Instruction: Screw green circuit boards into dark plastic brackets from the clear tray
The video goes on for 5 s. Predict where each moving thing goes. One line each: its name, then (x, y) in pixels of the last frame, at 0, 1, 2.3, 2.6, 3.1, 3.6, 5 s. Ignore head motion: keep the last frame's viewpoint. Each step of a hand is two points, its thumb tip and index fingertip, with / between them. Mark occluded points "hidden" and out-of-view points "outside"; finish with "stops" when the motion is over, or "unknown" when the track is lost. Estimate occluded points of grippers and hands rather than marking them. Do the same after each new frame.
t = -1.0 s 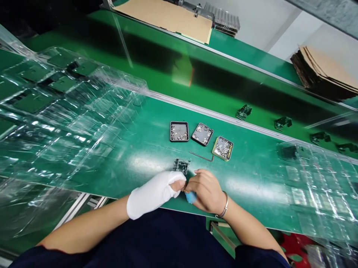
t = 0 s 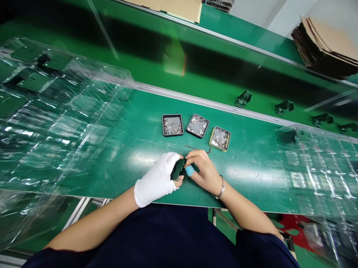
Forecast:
dark plastic bracket with green circuit board: (178, 169) (187, 168) (171, 156) (171, 156) (177, 160) (177, 163) (181, 157)
left hand: (181, 174)/(182, 162) (183, 166)/(187, 159) (164, 151)/(166, 145) (178, 164)/(173, 171) (180, 166)/(181, 148) (177, 165)/(182, 151) (180, 165)/(176, 142)
right hand: (189, 166)/(186, 168) (194, 167)/(190, 167) (197, 127)/(195, 129) (178, 167)/(177, 169) (189, 156)/(188, 158) (188, 160)/(183, 161) (195, 153)/(190, 152)

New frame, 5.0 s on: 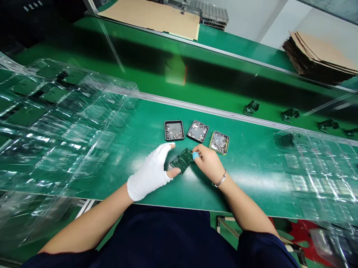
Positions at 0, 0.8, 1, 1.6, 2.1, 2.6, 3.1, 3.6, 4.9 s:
dark plastic bracket with green circuit board: (182, 160) (168, 161) (168, 160) (168, 162) (169, 162) (176, 163) (177, 165) stops
L-shaped hex key: (193, 152) (180, 158) (180, 158) (179, 159) (188, 157) (198, 153) stops
left hand: (181, 167)/(177, 146) (165, 169)/(166, 154) (165, 170)/(166, 154) (165, 170)/(166, 154) (166, 169)/(166, 154) (174, 169)/(176, 152) (175, 170)/(177, 153) (183, 163)/(183, 159) (179, 154)/(181, 151)
right hand: (195, 157)/(190, 156) (189, 162)/(180, 161) (189, 162)/(181, 161) (190, 168)/(181, 167) (185, 157)/(183, 156) (196, 155)/(191, 154) (226, 140)/(222, 140) (204, 154)/(202, 156) (184, 157)/(182, 153)

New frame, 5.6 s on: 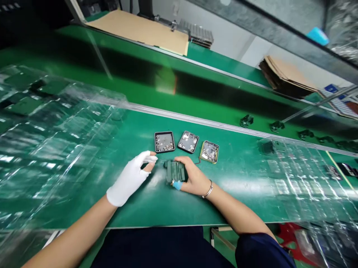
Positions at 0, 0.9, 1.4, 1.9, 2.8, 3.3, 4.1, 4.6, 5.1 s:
dark plastic bracket with green circuit board: (175, 171) (221, 116) stops
dark plastic bracket with green circuit board: hidden hidden outside outside (170, 180) stops
left hand: (155, 160)/(155, 155) (36, 144)/(43, 147) outside outside (161, 141)/(161, 143) (161, 136)/(160, 139) (172, 136)/(167, 143) (185, 188)/(178, 198) (181, 186)/(174, 194)
right hand: (175, 180)/(177, 155) (224, 114)/(226, 110) unknown

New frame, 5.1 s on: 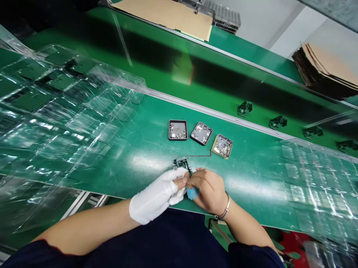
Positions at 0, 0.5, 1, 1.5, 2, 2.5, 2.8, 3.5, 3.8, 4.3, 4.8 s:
dark plastic bracket with green circuit board: (181, 165) (181, 165) (181, 165) (181, 165) (179, 168) (177, 168) (176, 173) (177, 174) (178, 168) (184, 169) (177, 162)
left hand: (192, 175)/(184, 182) (150, 149)/(153, 148) (155, 154)/(155, 156) (182, 178)/(172, 189) (183, 180)/(176, 160) (178, 171)/(179, 150) (183, 184)/(180, 162) (177, 179)/(181, 165) (179, 168)/(186, 161) (185, 171)/(187, 159) (178, 165)/(177, 148)
right hand: (190, 187)/(185, 184) (198, 166)/(194, 165) (199, 164)/(194, 162) (186, 190)/(176, 187) (193, 177)/(190, 178) (190, 169)/(187, 170) (185, 173)/(182, 173) (186, 170)/(183, 170) (187, 170)/(184, 169) (191, 167)/(187, 167) (206, 132)/(200, 131)

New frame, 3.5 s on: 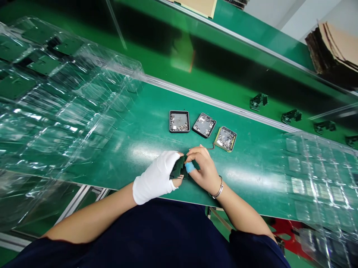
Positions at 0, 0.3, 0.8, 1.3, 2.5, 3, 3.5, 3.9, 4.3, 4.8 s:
dark plastic bracket with green circuit board: (179, 167) (181, 162) (188, 163) (180, 156) (179, 156) (182, 162) (180, 165) (180, 168) (181, 155) (174, 156)
L-shaped hex key: (208, 147) (208, 147) (208, 147) (208, 147) (208, 147) (208, 147) (208, 147) (208, 147) (193, 150) (183, 149)
left hand: (179, 173)/(183, 159) (181, 162)/(189, 154) (187, 164)/(190, 153) (180, 159)/(179, 141) (184, 168)/(182, 152) (181, 165)/(186, 154) (180, 159)/(178, 161) (179, 158)/(176, 164) (182, 162)/(180, 142) (170, 165)/(172, 150)
right hand: (189, 163)/(186, 164) (190, 163)/(187, 163) (194, 161)/(190, 161) (209, 123)/(203, 123) (191, 164)/(190, 167) (193, 160)/(186, 159) (190, 162)/(183, 159) (189, 165)/(182, 162) (197, 154)/(191, 151) (194, 156)/(189, 155)

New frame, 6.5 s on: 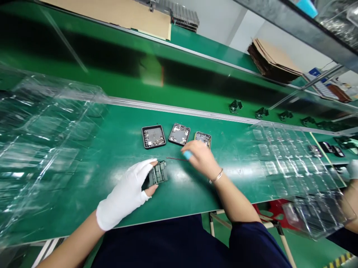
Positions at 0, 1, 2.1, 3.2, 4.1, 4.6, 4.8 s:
dark plastic bracket with green circuit board: (157, 173) (160, 168) (159, 175) (164, 176) (215, 102) stops
left hand: (158, 181)/(159, 163) (170, 177)/(167, 187) (161, 170)/(165, 164) (153, 161)/(151, 151) (74, 183)/(85, 177) unknown
right hand: (186, 152)/(180, 153) (169, 180)/(162, 182) (169, 169)/(165, 169) (173, 164)/(170, 155) (221, 93)/(218, 101) unknown

